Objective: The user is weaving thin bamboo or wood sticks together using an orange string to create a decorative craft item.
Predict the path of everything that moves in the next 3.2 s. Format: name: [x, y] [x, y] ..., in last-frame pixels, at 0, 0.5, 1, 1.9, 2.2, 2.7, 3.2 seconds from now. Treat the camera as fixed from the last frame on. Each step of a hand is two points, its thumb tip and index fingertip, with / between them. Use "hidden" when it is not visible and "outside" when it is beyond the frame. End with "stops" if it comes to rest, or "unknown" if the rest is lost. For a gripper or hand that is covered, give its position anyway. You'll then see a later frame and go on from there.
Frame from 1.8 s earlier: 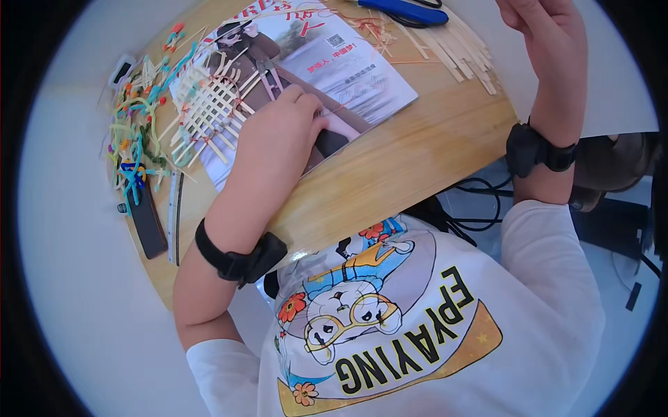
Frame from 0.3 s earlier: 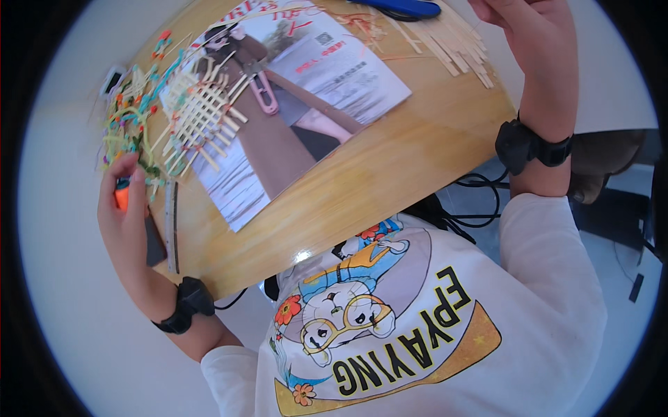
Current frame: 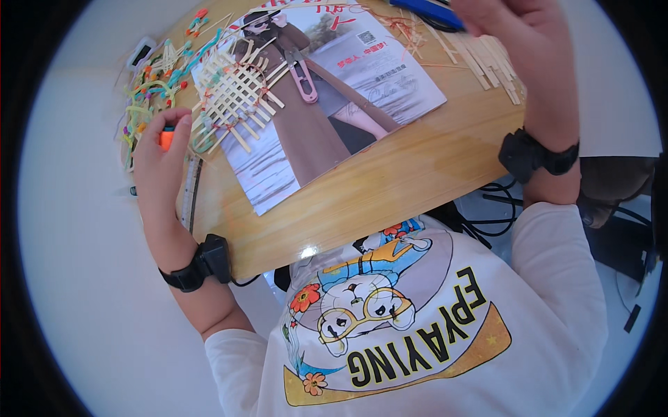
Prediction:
orange thread spool: [167, 138] [157, 140] [193, 130] [191, 125] stops
length of orange thread: [365, 15] [401, 24] [425, 40] [343, 88] [354, 89] [350, 83] [334, 88]
left hand: [184, 118]/[183, 115] [164, 126]/[161, 125] [186, 109]/[178, 103] [209, 131]/[221, 107] [273, 105]/[269, 96] [276, 82]/[270, 79] [292, 90]/[287, 76]
right hand: outside [422, 26]/[417, 26] [440, 44]/[433, 43] [364, 90]/[358, 92] [376, 89]/[369, 91] [386, 82]/[379, 85] [365, 89]/[356, 88]

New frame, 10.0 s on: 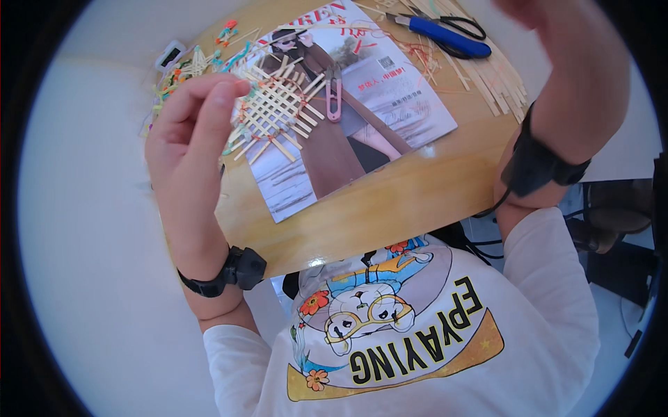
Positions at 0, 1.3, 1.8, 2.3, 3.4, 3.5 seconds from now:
length of orange thread: [271, 85] [269, 55] [245, 6] [233, 32] [363, 72] [371, 69]
left hand: [222, 89]/[235, 85] [252, 64]/[247, 62] [79, 171]/[85, 165] [73, 224]/[77, 215] [362, 77]/[377, 68] [357, 83]/[374, 85]
right hand: outside [294, 41]/[298, 39] outside [461, 5]/[454, 17] [400, 54]/[396, 49] [405, 52]/[401, 45]

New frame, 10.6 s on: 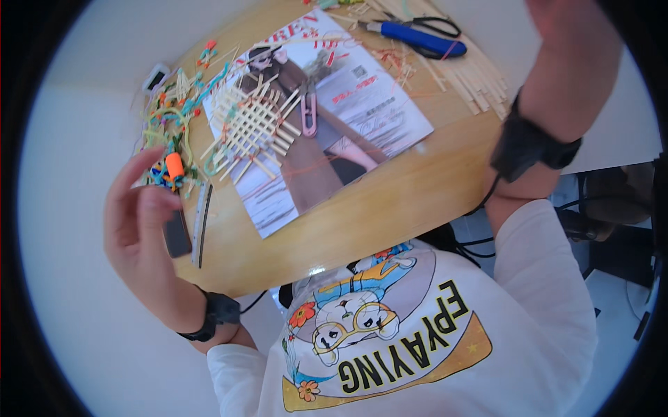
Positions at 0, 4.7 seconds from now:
length of orange thread: [318, 167] [114, 182]
left hand: [156, 183]/[151, 150] [103, 156]/[114, 150]

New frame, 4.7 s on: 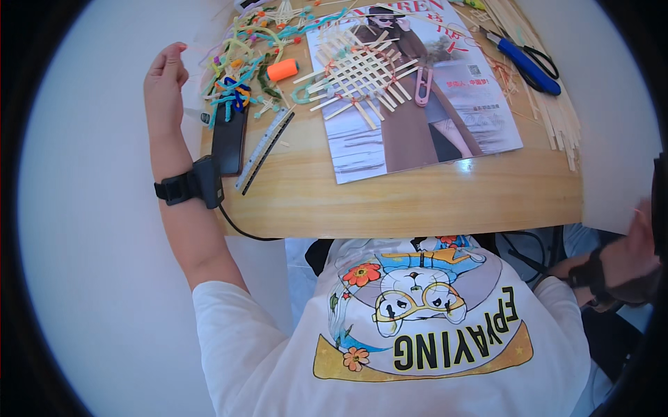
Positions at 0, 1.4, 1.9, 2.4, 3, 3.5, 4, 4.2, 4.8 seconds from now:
pink thread snips: [424, 81] [424, 81] [424, 81] [430, 81] [399, 52] [285, 90] [270, 90] [270, 91] [450, 26]
length of orange thread: [214, 44] [397, 37] [435, 143] [408, 152] [387, 151] [378, 148] [352, 141] [353, 141] [404, 152]
left hand: [173, 46]/[186, 46] [235, 30]/[254, 38] [241, 33]/[263, 41] [223, 42]/[246, 51] [196, 42]/[224, 46] [200, 44]/[222, 52] [203, 40]/[231, 46] [204, 41]/[232, 45] [212, 44]/[237, 49]

